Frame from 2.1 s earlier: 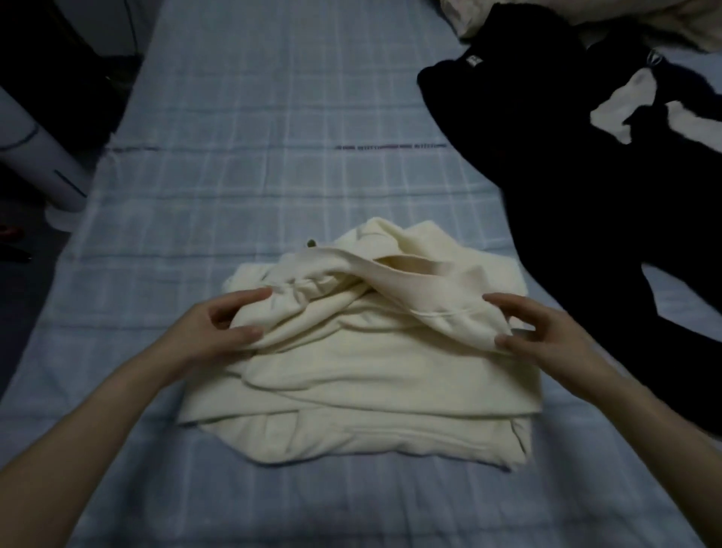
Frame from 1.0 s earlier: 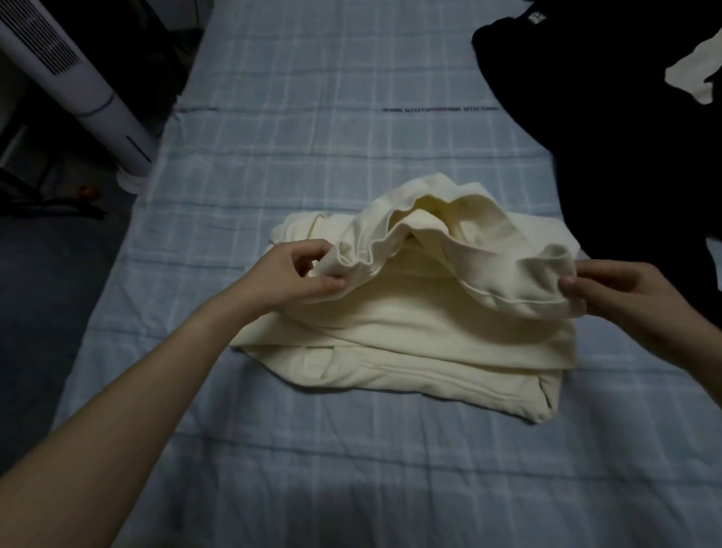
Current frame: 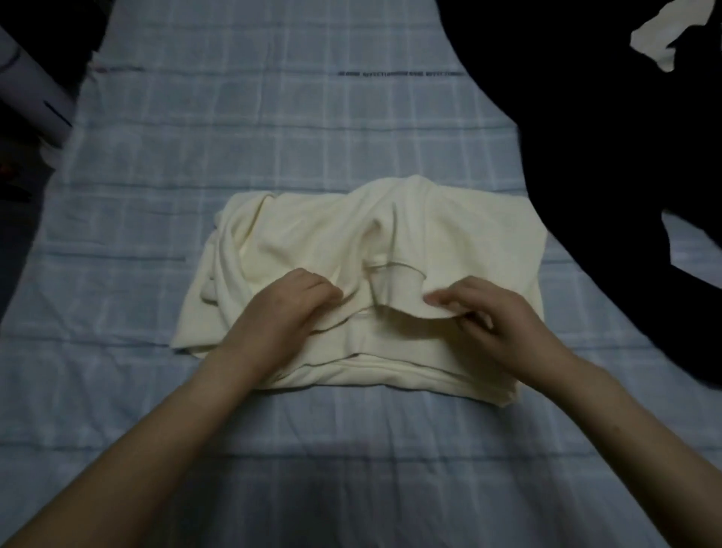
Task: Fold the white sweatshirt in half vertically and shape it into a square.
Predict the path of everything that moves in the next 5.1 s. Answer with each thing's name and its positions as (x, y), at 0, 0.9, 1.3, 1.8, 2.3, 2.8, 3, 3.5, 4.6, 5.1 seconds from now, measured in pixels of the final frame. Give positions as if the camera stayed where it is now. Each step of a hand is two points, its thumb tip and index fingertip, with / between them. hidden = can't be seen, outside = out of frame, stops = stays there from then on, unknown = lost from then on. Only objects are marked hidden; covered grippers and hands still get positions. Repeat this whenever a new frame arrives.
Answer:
cream white sweatshirt: (372, 288) (374, 288) (372, 285) (364, 288) (323, 279) (297, 283) (312, 286) (330, 291) (365, 291) (370, 286)
left hand: (326, 303)/(335, 296) (302, 329)/(307, 289) (247, 245)/(250, 228) (211, 189)/(204, 193) (215, 262)/(204, 221) (190, 278)/(180, 227) (171, 297)/(173, 242) (259, 292)/(272, 257) (499, 347)/(512, 311) (505, 264)/(506, 232)
right hand: (464, 315)/(427, 288) (383, 317)/(378, 276) (353, 287)/(355, 240) (251, 264)/(262, 226) (228, 325)/(237, 285) (158, 339)/(168, 300) (167, 316)/(170, 289) (310, 301)/(323, 261) (547, 323)/(563, 297) (531, 219)/(531, 213)

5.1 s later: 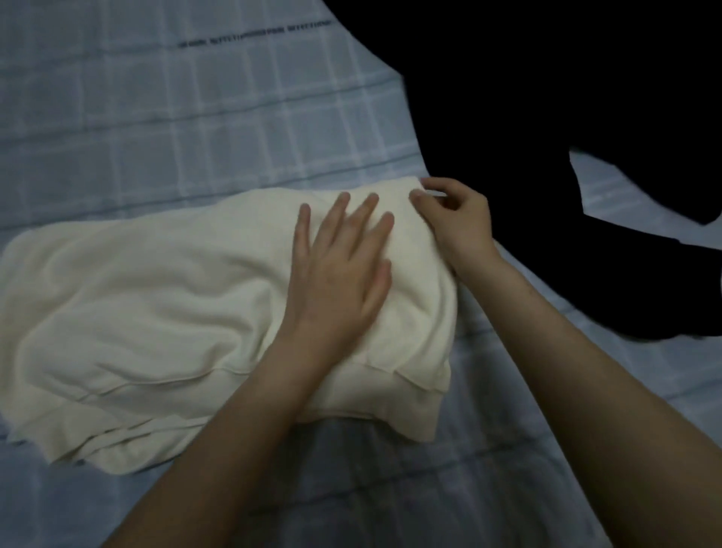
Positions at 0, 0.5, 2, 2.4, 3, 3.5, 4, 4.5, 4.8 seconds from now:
cream white sweatshirt: (231, 316) (242, 306) (243, 307) (231, 323) (204, 336) (240, 316) (213, 313) (229, 324) (307, 329)
left hand: (382, 259)/(383, 218) (381, 243)/(381, 203) (152, 401)/(139, 363) (117, 419)/(91, 384) (44, 444)/(50, 453) (141, 339)/(147, 292) (61, 371)/(31, 315) (94, 382)/(27, 266) (321, 361)/(297, 226)
right hand: (416, 194)/(420, 185) (442, 198)/(455, 169) (246, 341)/(234, 293) (248, 339)/(233, 292) (241, 343)/(231, 296) (191, 307)/(183, 258) (202, 306)/(191, 259) (194, 310)/(187, 259) (442, 294)/(447, 246)

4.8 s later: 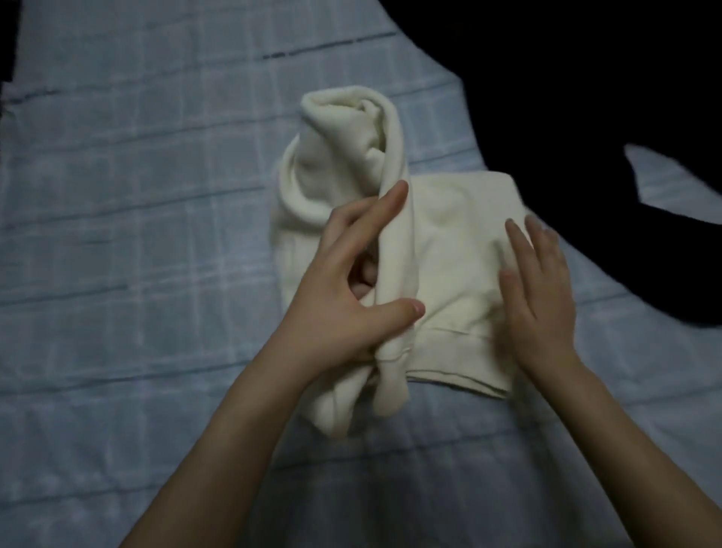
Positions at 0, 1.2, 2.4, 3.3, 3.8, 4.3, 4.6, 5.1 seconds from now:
cream white sweatshirt: (406, 277) (433, 282) (438, 271) (431, 272) (432, 274) (424, 279) (427, 377) hidden
left hand: (416, 306)/(404, 189) (448, 197)/(446, 148) (416, 212)/(412, 179) (400, 292)/(377, 240) (388, 301)/(358, 254) (385, 310)/(332, 258) (378, 405)/(324, 320) unknown
right hand: (509, 267)/(512, 226) (519, 285)/(533, 241) (480, 181)/(485, 141) (455, 246)/(467, 203) (466, 284)/(498, 226) (461, 303)/(512, 233) (483, 405)/(530, 318) unknown

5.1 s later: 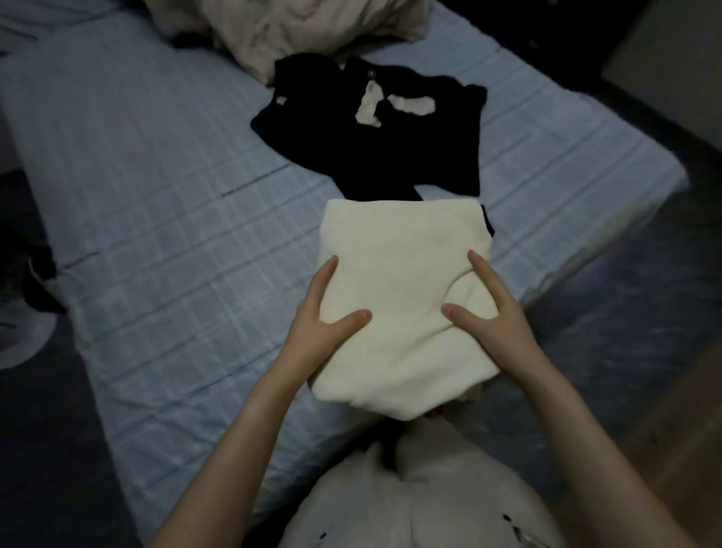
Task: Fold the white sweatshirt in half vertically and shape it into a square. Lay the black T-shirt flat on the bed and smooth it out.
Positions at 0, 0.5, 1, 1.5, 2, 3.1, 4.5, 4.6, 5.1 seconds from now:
cream white sweatshirt: (404, 303) (407, 272) (288, 363) outside (72, 546) (118, 294) (126, 293) stops
left hand: (367, 312)/(335, 258) (378, 282)/(329, 229) (279, 426)/(173, 421) outside outside (91, 310)/(53, 294) (26, 306)/(32, 292) outside outside
right hand: (446, 309)/(469, 255) (453, 263)/(464, 205) (323, 331)/(287, 280) outside/(149, 490) (93, 530)/(69, 466) (127, 284)/(124, 255) (60, 284)/(63, 263) (15, 293)/(25, 269) outside/(26, 500)

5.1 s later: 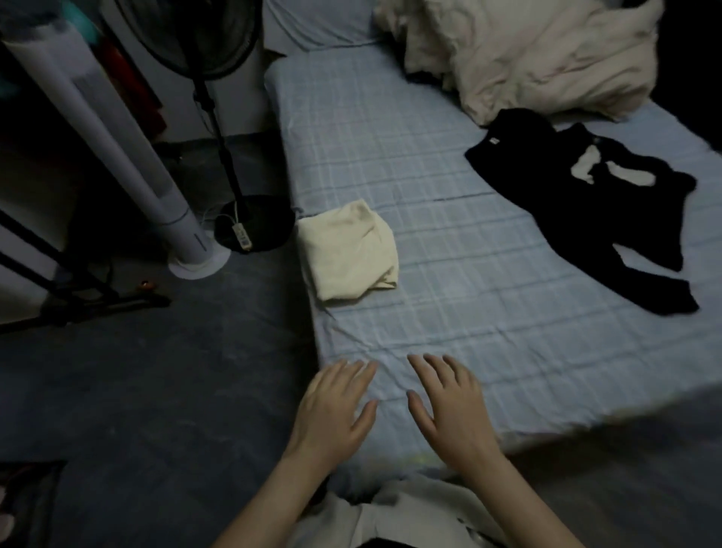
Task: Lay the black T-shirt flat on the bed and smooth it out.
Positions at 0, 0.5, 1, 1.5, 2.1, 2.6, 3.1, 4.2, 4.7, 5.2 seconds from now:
black shirt with white print: (609, 209) (609, 209) (609, 209) (609, 209) (609, 209) (609, 209) (609, 209) (665, 205) outside outside
left hand: (374, 399)/(373, 366) (403, 420)/(411, 387) (694, 465)/(680, 435) outside outside (715, 215)/(695, 203) (656, 252)/(636, 242) outside outside outside
right hand: (411, 390)/(414, 361) (487, 457)/(501, 425) outside outside outside outside (661, 234)/(655, 217) (719, 211)/(718, 197) outside outside

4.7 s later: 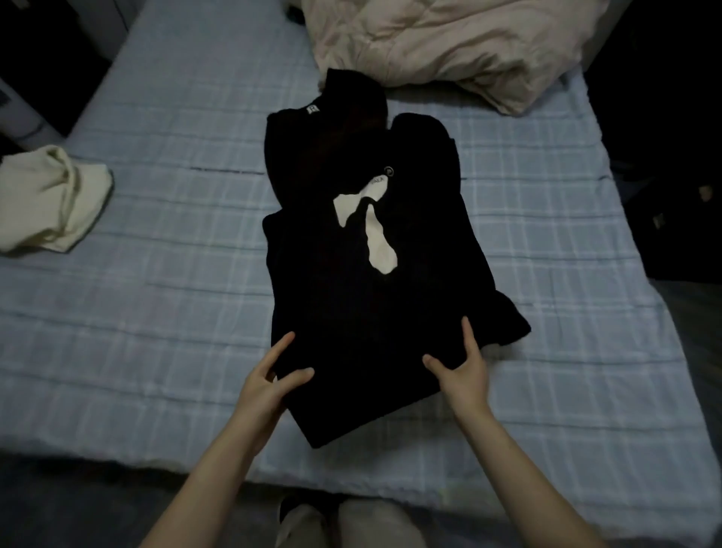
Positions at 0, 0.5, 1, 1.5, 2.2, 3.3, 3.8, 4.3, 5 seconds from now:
black shirt with white print: (378, 288) (341, 326) (304, 368) (319, 361) (324, 363) (357, 362) (362, 354) (355, 348) (357, 353)
left hand: (319, 380)/(301, 334) (227, 423)/(219, 362) (173, 456)/(184, 398) (205, 456)/(212, 404) (380, 430)/(392, 400) (401, 357)/(412, 333) (400, 354)/(413, 330) (421, 258)/(416, 231) (409, 258)/(416, 241)
right hand: (422, 357)/(462, 317) (360, 428)/(419, 390) (281, 487)/(335, 459) (308, 503)/(336, 475) (422, 448)/(443, 427) (465, 311)/(474, 294) (470, 273)/(476, 257) (406, 344)/(399, 321) (452, 244)/(451, 240)

